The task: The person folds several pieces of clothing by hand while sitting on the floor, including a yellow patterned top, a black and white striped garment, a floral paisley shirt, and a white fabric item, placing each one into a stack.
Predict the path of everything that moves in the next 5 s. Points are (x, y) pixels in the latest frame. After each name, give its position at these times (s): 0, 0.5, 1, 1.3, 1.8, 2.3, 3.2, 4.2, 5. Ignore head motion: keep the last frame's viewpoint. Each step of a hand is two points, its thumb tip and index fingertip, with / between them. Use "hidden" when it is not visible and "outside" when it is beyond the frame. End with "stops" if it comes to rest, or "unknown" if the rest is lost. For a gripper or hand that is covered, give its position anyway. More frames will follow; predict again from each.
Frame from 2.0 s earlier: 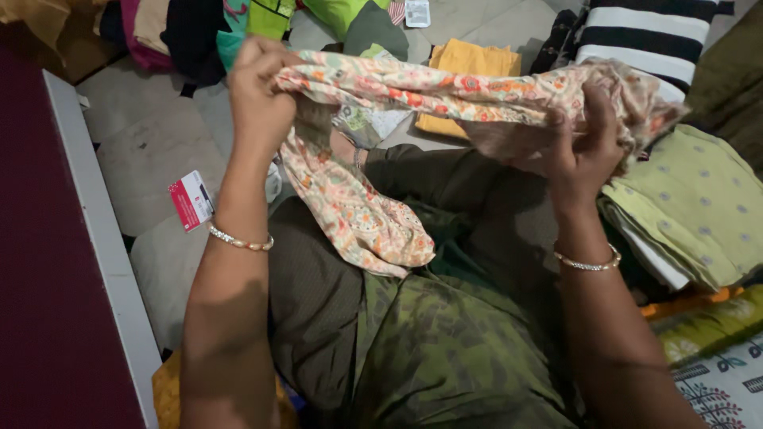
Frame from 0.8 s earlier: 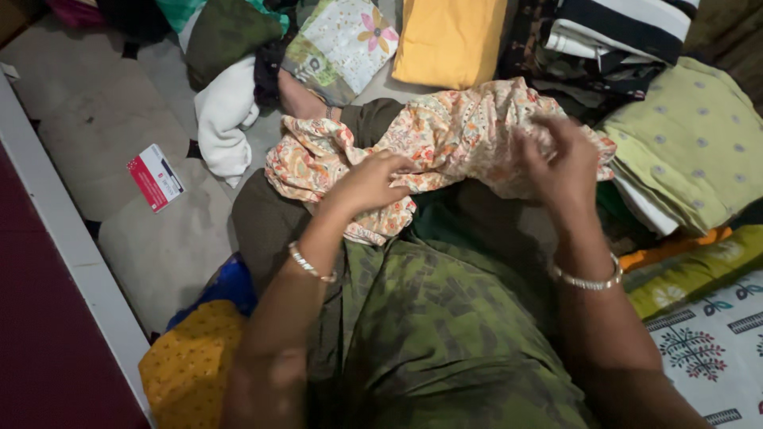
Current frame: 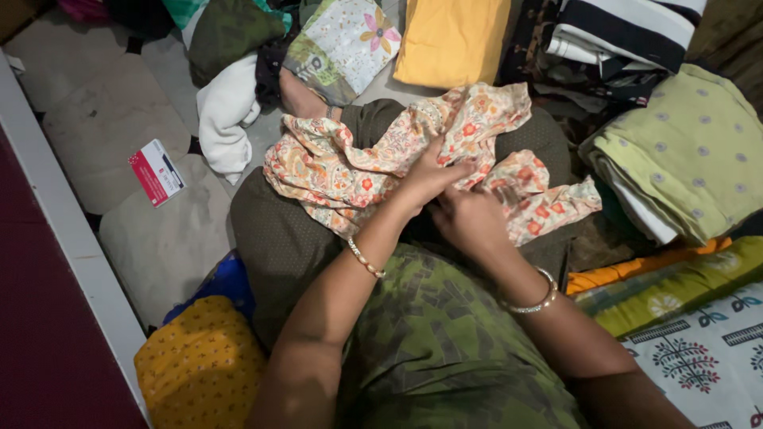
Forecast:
floral paisley shirt: (411, 143) (406, 143) (446, 153) (449, 157) (411, 153) (411, 154) (413, 151) (404, 147) (410, 150)
left hand: (465, 161)/(455, 139) (454, 154)/(440, 126) (439, 119)/(435, 111) (447, 112)/(446, 109) (491, 167)/(496, 143) (489, 171)/(492, 151) (492, 172)/(488, 143) (460, 146)/(455, 134) (508, 182)/(508, 171)
right hand: (436, 209)/(444, 188) (483, 167)/(492, 159) (489, 163)/(493, 151) (495, 169)/(500, 155) (499, 169)/(491, 156) (527, 151)/(511, 152) (511, 176)/(518, 139) (514, 168)/(527, 135) (531, 163)/(520, 160)

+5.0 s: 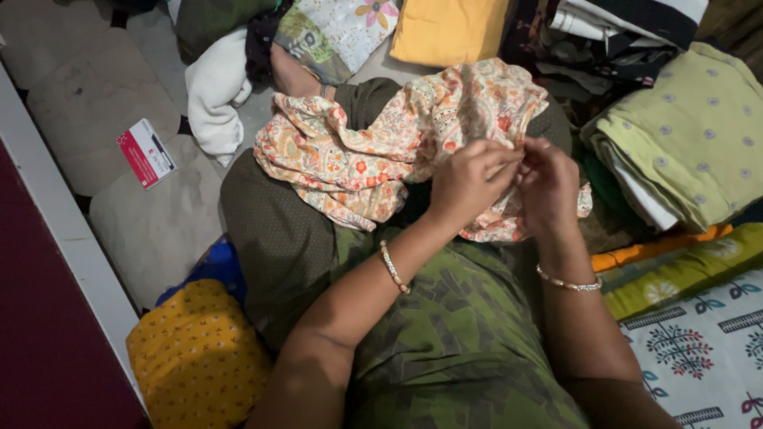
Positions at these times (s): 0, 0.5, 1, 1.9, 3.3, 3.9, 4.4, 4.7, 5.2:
floral paisley shirt: (411, 133) (441, 132) (473, 128) (451, 116) (381, 157) (422, 148) (400, 157) (400, 165) (385, 171)
left hand: (513, 168)/(514, 157) (446, 187)/(444, 163) (426, 178)/(426, 153) (268, 112)/(260, 95) (230, 211)/(209, 201) (199, 197)/(214, 189) (151, 174)/(183, 142) (207, 187)/(207, 181) (274, 176)/(222, 167)
right hand: (537, 150)/(526, 146) (598, 122)/(599, 123) (710, 123)/(698, 117) (720, 135)/(697, 99) (572, 122)/(590, 108) (350, 156)/(350, 133) (331, 191)/(335, 159) (334, 193)/(339, 163) (328, 202)/(333, 168)

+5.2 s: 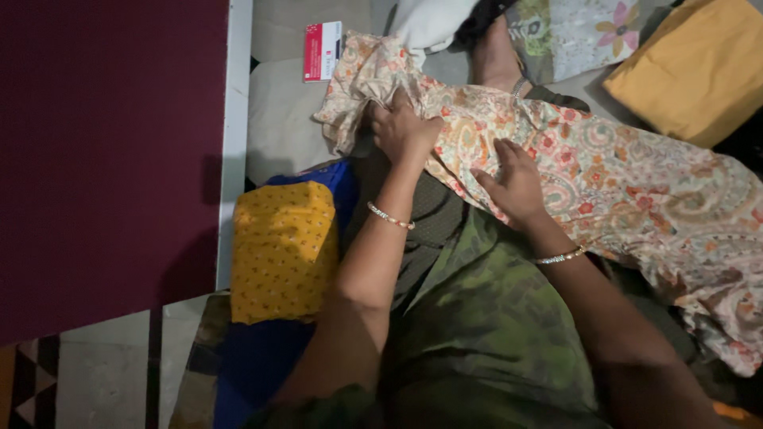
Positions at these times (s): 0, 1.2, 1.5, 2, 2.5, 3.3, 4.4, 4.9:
floral paisley shirt: (554, 173) (538, 159) (541, 154) (582, 158) (648, 191) (672, 183) (714, 209) outside
left hand: (441, 121)/(400, 87) (328, 101)/(328, 90) (318, 64)/(304, 48) (452, 10)/outside (605, 158)/(670, 124) (552, 195)/(542, 187) (580, 255)/(586, 235) (628, 239)/(644, 229)
right hand: (476, 172)/(499, 142) (402, 146)/(408, 117) (407, 145)/(413, 115) (511, 76)/(491, 76) (577, 132)/(563, 117) (662, 133)/(644, 110) outside outside

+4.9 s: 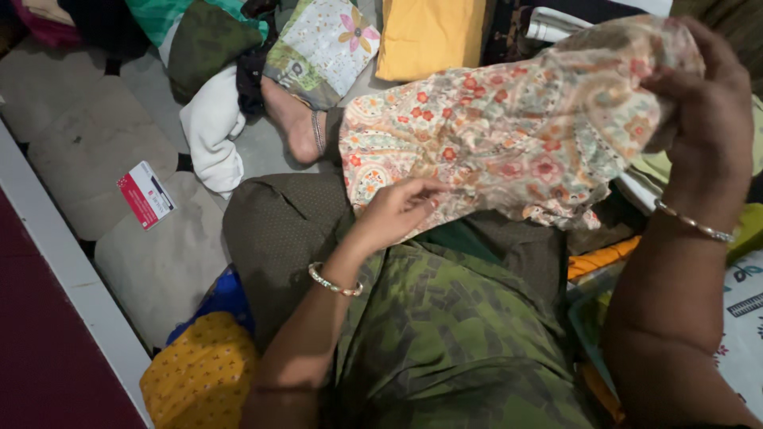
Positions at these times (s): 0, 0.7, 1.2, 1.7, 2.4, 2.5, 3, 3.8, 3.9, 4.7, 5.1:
floral paisley shirt: (507, 137) (464, 154) (471, 153) (476, 146) (485, 149) (492, 150) (371, 121) (361, 105) (355, 100) (404, 167) (414, 183)
left hand: (440, 207)/(448, 191) (380, 183)/(337, 154) (395, 184)/(392, 159) (403, 219)/(417, 227) (442, 128)/(484, 112) (445, 132)/(473, 108) (426, 119)/(447, 97) (177, 140)/(190, 100) (170, 139)/(183, 98) (280, 197)/(307, 172) (264, 219)/(294, 191)
right hand: (653, 82)/(671, 26) (493, 130)/(488, 113) (367, 158)/(386, 132) (377, 112)/(370, 109) (370, 62)/(357, 56) (370, 57)/(357, 51) outside (500, 1)/(512, 24) (507, 5)/(518, 21) (540, 164)/(559, 119) (570, 200)/(572, 152)

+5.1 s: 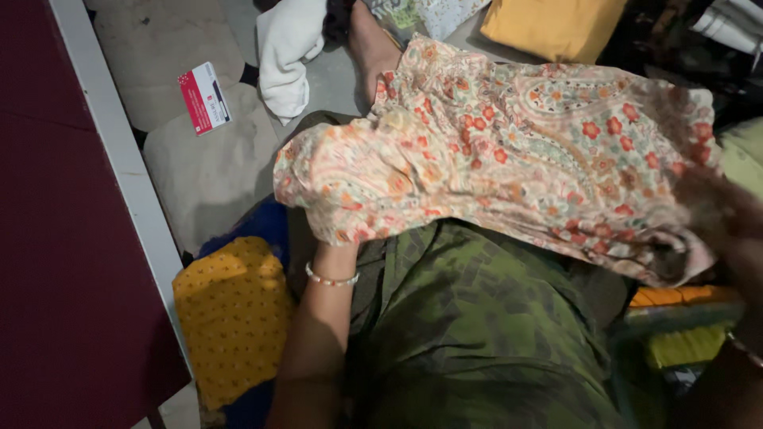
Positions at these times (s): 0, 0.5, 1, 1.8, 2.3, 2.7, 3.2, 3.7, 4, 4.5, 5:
floral paisley shirt: (495, 155) (482, 164) (500, 160) (496, 171) (510, 144) (521, 152) (524, 144) stops
left hand: (321, 156)/(357, 134) (318, 174)/(357, 152) (318, 164)/(361, 141) (342, 179)/(361, 161) (372, 140)/(383, 128) (443, 128)/(448, 115) (426, 143)/(436, 129) (422, 143)/(426, 135) (427, 143)/(431, 136) stops
right hand: (673, 215)/(694, 162) (641, 119)/(664, 105) (679, 111)/(697, 97) (467, 158)/(458, 137) (429, 171)/(422, 135) (501, 111)/(505, 94) (611, 122)/(648, 110) (651, 129)/(683, 121) (662, 138)/(671, 122) (648, 168)/(650, 166) (629, 115)/(650, 107)

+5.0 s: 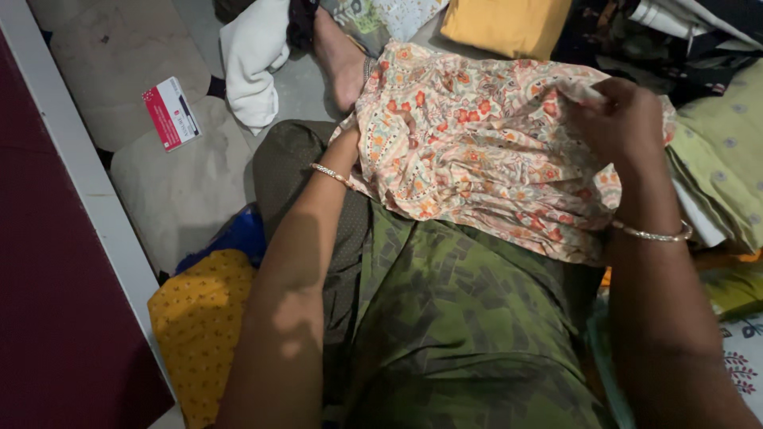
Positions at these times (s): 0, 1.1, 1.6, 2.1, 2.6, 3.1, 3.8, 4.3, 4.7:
floral paisley shirt: (495, 143) (514, 141) (491, 143) (496, 140) (500, 139) (498, 136) (499, 144) stops
left hand: (404, 145)/(409, 138) (414, 122)/(418, 136) (416, 138)/(418, 137) (418, 143)/(414, 143) (418, 142)/(410, 146) (447, 129)/(449, 107) (485, 209)/(476, 123) (476, 214)/(477, 128) (456, 147)/(459, 120)
right hand: (590, 107)/(608, 99) (441, 121)/(437, 97) (609, 101)/(622, 85) (587, 87)/(604, 82) (638, 104)/(641, 99) (571, 126)/(576, 105) (535, 121)/(598, 83) (566, 106)/(640, 70) (497, 100)/(528, 53)

